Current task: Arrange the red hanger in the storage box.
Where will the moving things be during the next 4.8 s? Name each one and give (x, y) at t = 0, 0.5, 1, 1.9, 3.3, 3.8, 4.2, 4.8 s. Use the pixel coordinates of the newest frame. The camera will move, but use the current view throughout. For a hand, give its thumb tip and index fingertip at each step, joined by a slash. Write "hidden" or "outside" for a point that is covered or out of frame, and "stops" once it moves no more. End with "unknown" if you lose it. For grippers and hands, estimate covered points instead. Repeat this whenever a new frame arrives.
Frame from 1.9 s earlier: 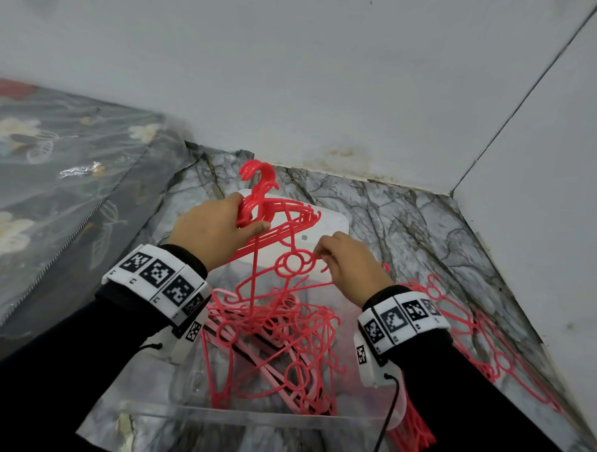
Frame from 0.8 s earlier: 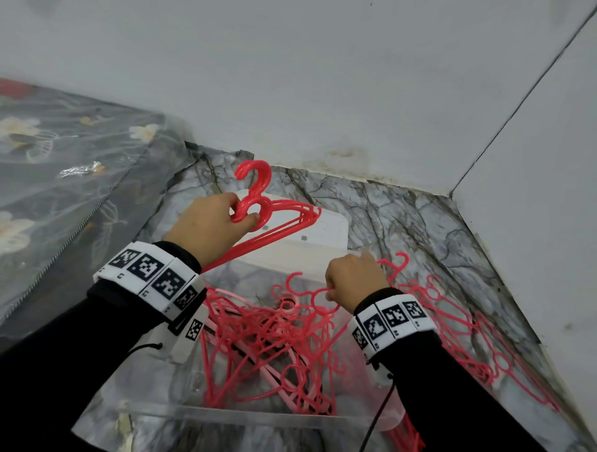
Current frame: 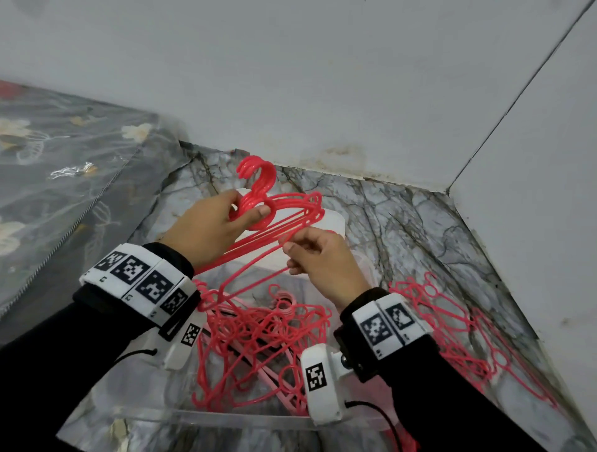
bunch of red hangers: (260, 215) (282, 233) (255, 218) (239, 185) (254, 223) (255, 220) (227, 198) (265, 232)
red plastic hanger: (266, 253) (289, 244) hidden hidden hidden hidden hidden hidden
red plastic hanger: hidden hidden hidden (284, 276) (279, 304) (273, 319) (294, 273) (286, 291)
left hand: (267, 205)/(245, 219) (292, 229)/(264, 243) (262, 205)/(238, 216) (249, 178)/(218, 185) (252, 211)/(237, 228) (259, 211)/(232, 224) (230, 185)/(205, 199) (277, 241)/(248, 233)
right hand: (285, 244)/(283, 247) (281, 240)/(279, 239) (272, 303)/(271, 293) (297, 259)/(295, 261) (295, 275)/(285, 276) (288, 290)/(277, 294) (310, 246)/(301, 244) (294, 266)/(297, 268)

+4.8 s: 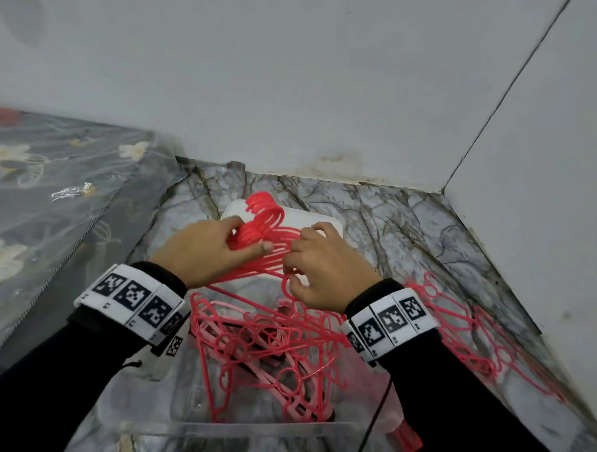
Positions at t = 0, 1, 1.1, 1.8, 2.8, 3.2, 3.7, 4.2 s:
bunch of red hangers: (259, 242) (238, 219) (221, 199) (238, 204) (259, 209) (246, 199) (230, 199) (264, 226)
red plastic hanger: (283, 299) (284, 265) (285, 265) (298, 237) (265, 225) (250, 215) (241, 215) hidden
red plastic hanger: hidden hidden hidden hidden hidden hidden (266, 312) (281, 302)
left hand: (271, 251)/(243, 244) (245, 216)/(219, 223) (219, 183)/(203, 206) (241, 189)/(227, 206) (253, 191)/(253, 197) (242, 188)/(235, 192) (239, 190)/(224, 193) (281, 257)/(256, 220)
right hand: (289, 274)/(293, 276) (302, 259)/(301, 261) (302, 261)/(297, 261) (290, 245)/(284, 242) (241, 317)/(245, 308) (232, 298)/(230, 298) (289, 255)/(283, 252) (297, 245)/(296, 236)

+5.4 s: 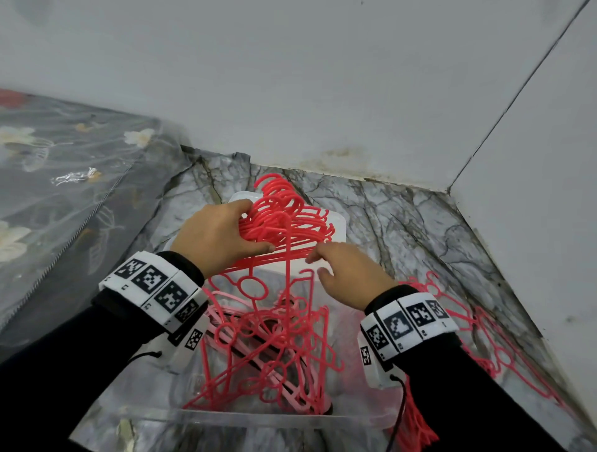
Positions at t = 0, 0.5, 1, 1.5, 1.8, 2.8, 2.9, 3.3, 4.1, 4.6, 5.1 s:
bunch of red hangers: (276, 228) (249, 203) (230, 191) (226, 189) (226, 188) (274, 203) (280, 211) (283, 219) (283, 227) (283, 228) (287, 242)
red plastic hanger: (271, 291) (291, 275) (295, 300) (315, 267) (324, 322) (315, 232) (308, 238) (297, 236) (293, 241) (287, 247) hidden
left hand: (278, 245)/(256, 225) (261, 205)/(237, 213) (239, 187)/(220, 202) (239, 189)/(211, 198) (241, 191)/(218, 199) (292, 224)/(270, 205) (295, 227)/(276, 212) (290, 227)/(276, 225) (293, 244)/(270, 234) (291, 231)/(269, 236) (290, 252)/(280, 249)
right hand: (318, 267)/(305, 261) (314, 249)/(315, 246) (315, 272)/(313, 271) (338, 237)/(339, 227) (331, 285)/(319, 283) (362, 214)/(367, 207) (355, 218)/(360, 211) (345, 223)/(364, 198) (323, 240)/(322, 233) (313, 243)/(311, 242) (313, 263)/(315, 216)

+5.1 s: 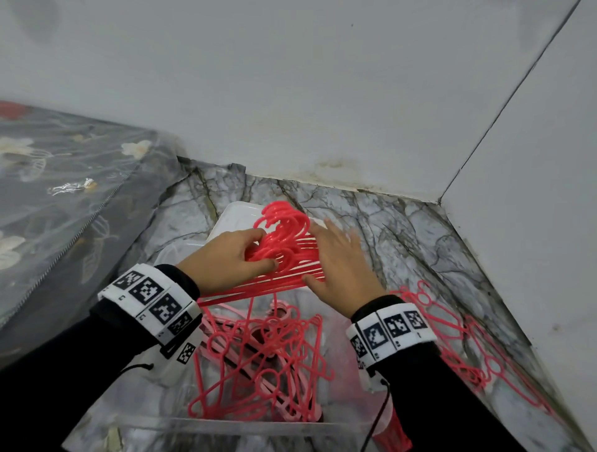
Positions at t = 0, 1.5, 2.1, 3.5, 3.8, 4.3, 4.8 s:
bunch of red hangers: (277, 252) (253, 234) (257, 233) (237, 196) (224, 194) (266, 216) (262, 218)
red plastic hanger: hidden hidden hidden (293, 266) (308, 242) (287, 235) hidden
left hand: (279, 261)/(270, 258) (264, 242)/(236, 240) (266, 243)/(240, 234) (249, 197)/(227, 196) (239, 194)/(218, 199) (277, 225)/(252, 228) (269, 224)/(246, 226)
right hand: (303, 272)/(304, 226) (310, 261)/(315, 250) (272, 366)/(273, 366) (290, 275)/(286, 271) (300, 241)/(295, 245) (282, 235)/(282, 233) (309, 274)/(304, 277)

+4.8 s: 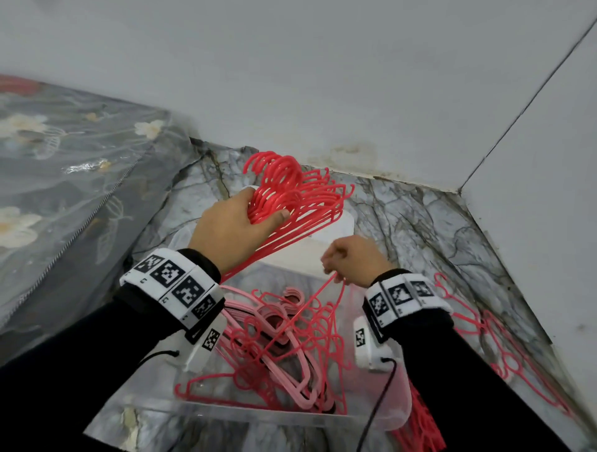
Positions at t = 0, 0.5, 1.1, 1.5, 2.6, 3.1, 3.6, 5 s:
bunch of red hangers: (282, 202) (284, 212) (277, 199) (264, 188) (270, 197) (271, 192) (263, 180) (299, 223)
red plastic hanger: (312, 314) (311, 310) (313, 287) (326, 271) (344, 290) (349, 242) (337, 268) (307, 239)
left hand: (290, 208)/(265, 211) (292, 218)/(271, 215) (285, 208)/(264, 205) (274, 196)/(253, 194) (278, 204)/(254, 203) (282, 201)/(257, 198) (273, 189)/(247, 184) (307, 241)/(280, 225)
right hand: (327, 263)/(323, 266) (320, 319)/(317, 310) (321, 291)/(317, 285) (332, 283)/(328, 269) (362, 285)/(353, 291) (374, 256)/(357, 258) (365, 272)/(353, 277) (330, 230)/(341, 230)

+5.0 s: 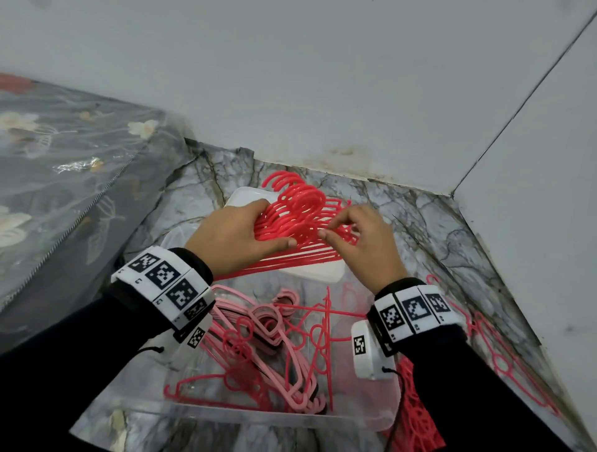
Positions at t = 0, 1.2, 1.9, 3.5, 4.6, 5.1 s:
bunch of red hangers: (290, 224) (274, 198) (265, 190) (284, 225) (285, 221) (283, 215)
red plastic hanger: (326, 345) (365, 290) (374, 251) (294, 247) hidden hidden
left hand: (297, 241)/(271, 226) (282, 211)/(255, 202) (277, 204)/(248, 192) (292, 236)/(267, 225) (290, 249)/(261, 219) (289, 241)/(261, 214)
right hand: (321, 231)/(332, 231) (401, 245)/(394, 238) (429, 213)/(415, 201) (329, 239)/(331, 237) unknown

